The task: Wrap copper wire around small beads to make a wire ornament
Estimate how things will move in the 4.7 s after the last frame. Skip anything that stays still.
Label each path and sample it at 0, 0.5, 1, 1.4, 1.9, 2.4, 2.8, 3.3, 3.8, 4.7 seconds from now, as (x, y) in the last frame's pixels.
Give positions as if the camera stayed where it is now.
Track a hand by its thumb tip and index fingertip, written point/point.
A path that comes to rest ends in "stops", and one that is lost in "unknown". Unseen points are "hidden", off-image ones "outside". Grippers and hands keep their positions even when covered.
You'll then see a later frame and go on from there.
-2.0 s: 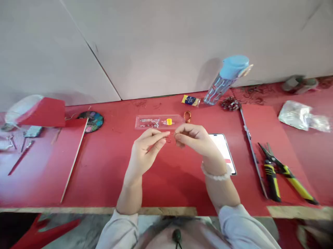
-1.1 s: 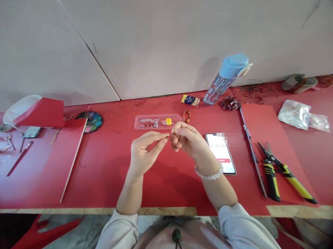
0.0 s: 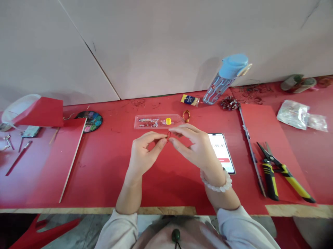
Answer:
thin red copper wire with small beads: (169, 136) (168, 138) (169, 140) (168, 142) (171, 140) (171, 139) (168, 146) (168, 146) (169, 145) (173, 145)
left hand: (165, 140)/(168, 138) (167, 140)/(169, 139) (173, 143)/(169, 145) (174, 146)/(169, 147) (172, 142)/(172, 144) (168, 141)/(171, 143) (166, 141)/(172, 140) (170, 153)/(163, 149) (173, 148)/(163, 147) (170, 146)/(174, 147)
right hand: (171, 138)/(166, 133) (171, 138)/(170, 143) (172, 137)/(169, 143) (174, 146)/(169, 149) (174, 141)/(172, 146) (177, 141)/(177, 148) (172, 155)/(166, 159) (174, 151)/(169, 156) (177, 165)/(171, 172) (173, 149)/(172, 151)

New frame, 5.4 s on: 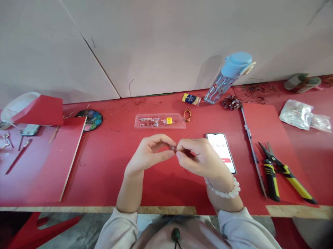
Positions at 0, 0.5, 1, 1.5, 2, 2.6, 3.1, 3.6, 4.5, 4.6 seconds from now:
thin red copper wire with small beads: (174, 149) (173, 153) (174, 155) (174, 154) (170, 144) (170, 146) (171, 143) (175, 147) (175, 153) (174, 152)
left hand: (179, 154)/(176, 148) (177, 158)/(172, 153) (177, 162)/(168, 156) (175, 157)/(170, 160) (165, 145)/(169, 150) (169, 144)/(172, 146) (167, 143)/(171, 141) (171, 147)/(174, 147) (170, 155)/(173, 152) (170, 153)/(174, 150)
right hand: (181, 154)/(187, 162) (182, 156)/(189, 164) (182, 156)/(190, 167) (180, 155)/(188, 166) (172, 146)/(171, 149) (178, 145)/(169, 149) (176, 151)/(170, 148) (182, 154)/(171, 154) (181, 158)/(173, 158) (178, 157)/(172, 158)

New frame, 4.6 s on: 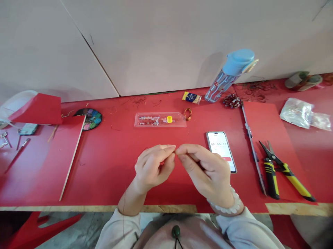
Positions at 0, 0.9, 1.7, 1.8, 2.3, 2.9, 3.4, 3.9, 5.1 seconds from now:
thin red copper wire with small beads: (175, 151) (175, 153) (176, 148) (175, 143) (178, 146) (175, 145) (175, 145) (176, 147) (180, 160)
left hand: (171, 153)/(175, 150) (171, 154)/(176, 152) (172, 153)/(178, 143) (173, 148)/(177, 140) (173, 146)/(179, 144) (171, 145)/(175, 144) (173, 146)/(173, 145) (175, 150)/(174, 158) (177, 165)/(183, 163)
right hand: (179, 156)/(173, 157) (177, 154)/(177, 154) (179, 150)/(172, 150) (179, 147)/(171, 147) (182, 143)/(179, 150) (176, 145)/(177, 149) (181, 149)/(175, 149) (185, 146)/(176, 152) (184, 161)/(181, 169)

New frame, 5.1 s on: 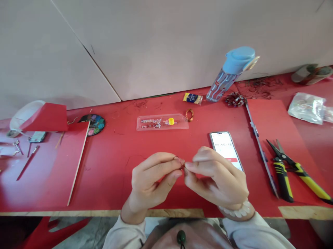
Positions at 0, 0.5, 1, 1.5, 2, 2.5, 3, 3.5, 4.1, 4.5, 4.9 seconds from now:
thin red copper wire with small beads: (182, 164) (178, 159) (181, 158) (181, 161) (179, 160) (177, 157) (181, 164) (179, 166) (179, 159) (180, 157) (183, 155)
left hand: (179, 169)/(186, 167) (176, 165)/(181, 163) (182, 170)/(185, 168) (178, 167)/(185, 168) (177, 168)/(182, 165) (177, 163)/(179, 162) (178, 166)/(180, 165) (172, 165)/(178, 167) (177, 160)/(179, 155) (175, 159)/(176, 157) (179, 158)/(182, 160)
right hand: (187, 165)/(184, 173) (185, 162)/(179, 169) (186, 154)/(183, 161) (186, 161)/(178, 162) (187, 159)/(179, 167) (185, 158)/(177, 163) (189, 168)/(184, 173) (185, 171)/(184, 177) (186, 163)/(182, 167) (201, 183)/(193, 177) (189, 158)/(183, 156)

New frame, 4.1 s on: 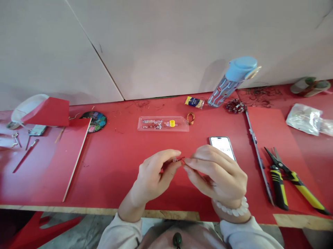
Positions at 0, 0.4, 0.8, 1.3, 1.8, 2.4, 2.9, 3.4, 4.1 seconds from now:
left hand: (178, 161)/(180, 156) (176, 160)/(177, 157) (179, 159)/(183, 161) (182, 163)/(183, 157) (182, 165)/(190, 154) (178, 164)/(184, 166) (185, 166)/(187, 158) (183, 166)/(184, 168) (180, 159)/(180, 158)
right hand: (186, 164)/(182, 167) (200, 184)/(194, 178) (190, 159)/(184, 157) (188, 161)/(185, 169) (187, 166)/(194, 172) (183, 154)/(187, 167) (185, 160)/(183, 166) (185, 164)/(190, 172) (182, 153)/(180, 156)

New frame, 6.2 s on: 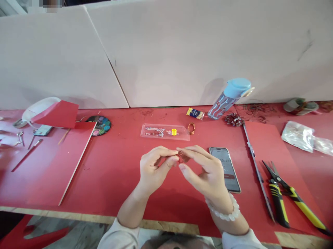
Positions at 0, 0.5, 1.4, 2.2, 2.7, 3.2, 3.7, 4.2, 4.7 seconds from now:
thin red copper wire with small beads: (178, 154) (181, 154) (179, 151) (180, 150) (183, 153) (184, 152) (183, 153) (181, 150) (185, 153)
left hand: (179, 157)/(179, 156) (180, 156)/(181, 154) (177, 151)/(179, 150) (179, 150)/(181, 150) (178, 153)/(183, 153) (181, 155)/(185, 155) (183, 154)/(181, 151) (177, 152)/(183, 150) (181, 155)/(184, 157)
right hand: (179, 163)/(175, 153) (184, 158)/(177, 156) (183, 164)/(194, 178) unknown

